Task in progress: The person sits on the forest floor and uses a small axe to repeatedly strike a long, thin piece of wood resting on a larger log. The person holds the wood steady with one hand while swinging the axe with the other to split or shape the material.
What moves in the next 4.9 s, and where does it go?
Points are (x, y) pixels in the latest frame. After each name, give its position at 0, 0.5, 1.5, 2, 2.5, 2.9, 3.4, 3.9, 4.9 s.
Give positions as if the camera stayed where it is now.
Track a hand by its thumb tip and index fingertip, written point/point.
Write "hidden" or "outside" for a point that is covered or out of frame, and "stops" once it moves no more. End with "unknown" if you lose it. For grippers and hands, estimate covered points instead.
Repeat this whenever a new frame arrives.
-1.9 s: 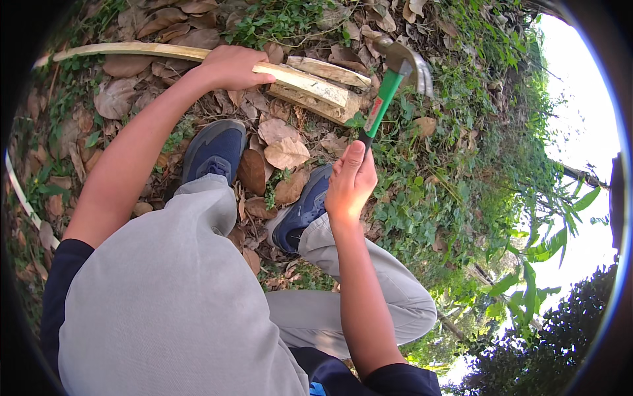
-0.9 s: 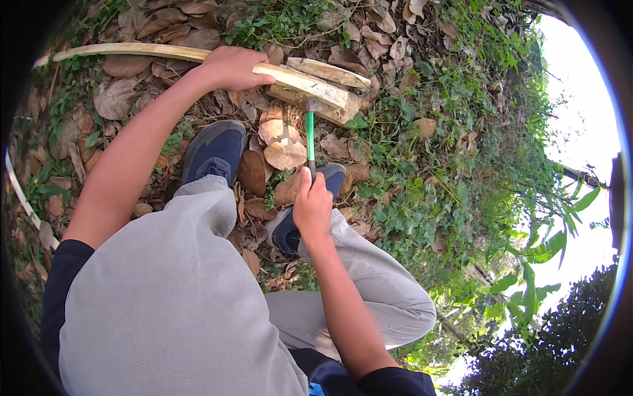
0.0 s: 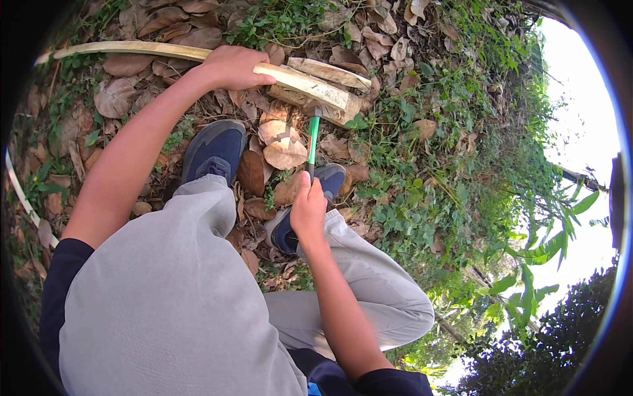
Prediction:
claw hammer with green and black handle: (314, 136) (405, 95) (435, 106) (299, 142) (319, 126) (320, 121) (322, 144) (456, 104) (398, 107)
right hand: (305, 173)/(303, 188) (372, 155)/(347, 172) (385, 154)/(358, 155) (294, 186)/(286, 205) (311, 165)/(307, 182) (316, 176)/(303, 196) (307, 177)/(302, 192) (408, 160)/(375, 158) (366, 151)/(351, 157)

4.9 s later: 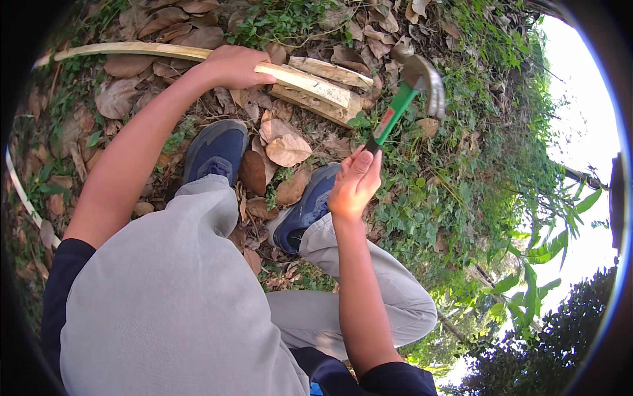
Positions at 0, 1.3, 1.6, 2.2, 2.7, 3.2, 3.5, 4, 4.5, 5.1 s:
claw hammer with green and black handle: (399, 105) (302, 146) (404, 97) (324, 143) (328, 119) (377, 130) (396, 116) (370, 92) (349, 98) (359, 102)
right hand: (367, 149)/(352, 156) (300, 181)/(289, 199) (362, 155)/(342, 173) (318, 176)/(317, 196) (316, 155)/(317, 171) (398, 183)/(400, 176) (415, 156)/(422, 159) (374, 127)/(385, 136) (368, 132)/(377, 139) (367, 137)/(375, 145)

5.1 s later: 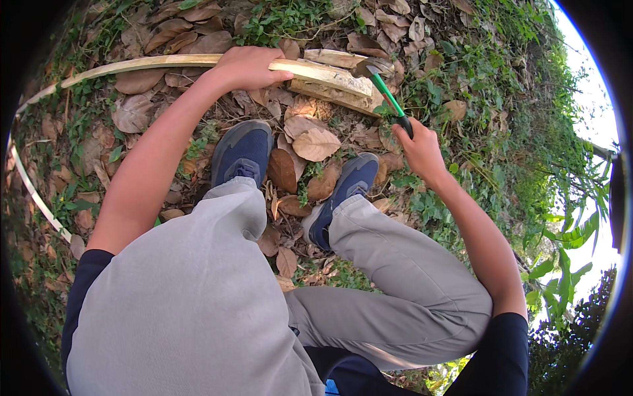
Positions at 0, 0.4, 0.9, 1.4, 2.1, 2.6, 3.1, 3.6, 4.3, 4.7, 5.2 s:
claw hammer with green and black handle: (384, 90) (374, 87) (402, 60) (399, 66) (413, 63) (375, 82) (354, 101) (370, 103) (369, 107) (436, 58) (407, 55)
right hand: (395, 126)/(405, 134) (387, 125)/(397, 134) (395, 109)/(406, 124) (397, 116)/(407, 128) (396, 121)/(399, 126) (390, 129)/(396, 132) (375, 140)/(381, 144) (378, 144)/(386, 149) (384, 143)/(391, 146) (417, 116)/(411, 104) (407, 124)/(414, 127)

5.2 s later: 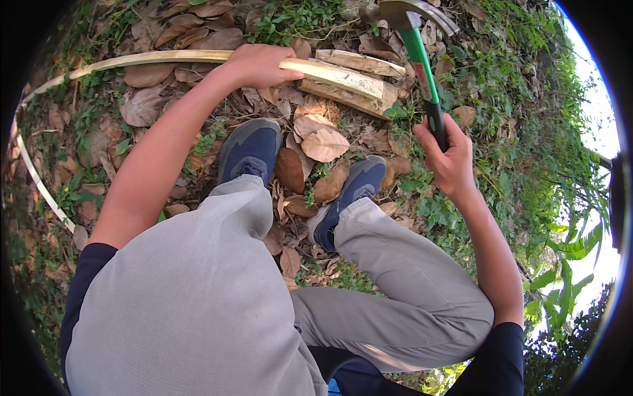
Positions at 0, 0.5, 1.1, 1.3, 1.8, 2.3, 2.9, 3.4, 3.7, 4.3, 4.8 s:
claw hammer with green and black handle: (419, 59) (402, 85) (376, 92) (424, 61) (401, 81) (381, 105) (390, 110) (382, 104) (419, 86) (390, 73) (346, 99)
right hand: (417, 128)/(423, 131) (422, 136)/(429, 141) (404, 142)/(411, 147) (420, 124)/(423, 129) (412, 132)/(423, 138) (399, 144)/(408, 156) (406, 146)/(418, 157) (404, 143)/(413, 151) (419, 128)/(427, 137) (396, 125)/(402, 119) (343, 143)/(348, 149)

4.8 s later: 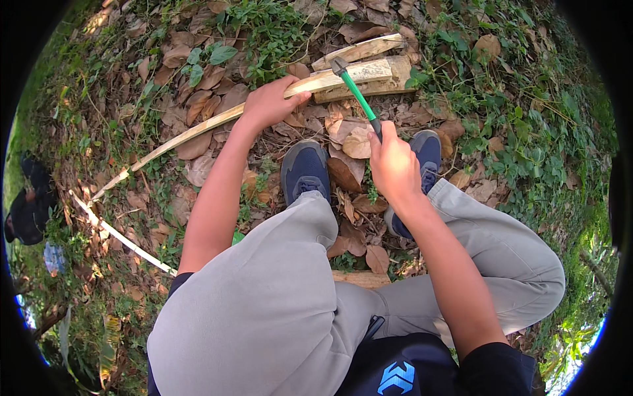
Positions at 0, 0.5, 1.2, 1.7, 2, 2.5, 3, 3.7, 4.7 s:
claw hammer with green and black handle: (356, 93) (384, 67) (375, 87) (383, 40) (374, 81) (359, 87) (381, 46) (374, 70) (381, 105)
right hand: (373, 134)/(383, 136) (386, 119)/(394, 119) (388, 137)/(399, 137) (389, 105)/(399, 110) (382, 126)/(394, 140) (378, 120)/(386, 133) (398, 102)/(396, 118) (392, 115)/(397, 133) (394, 143)/(396, 156)

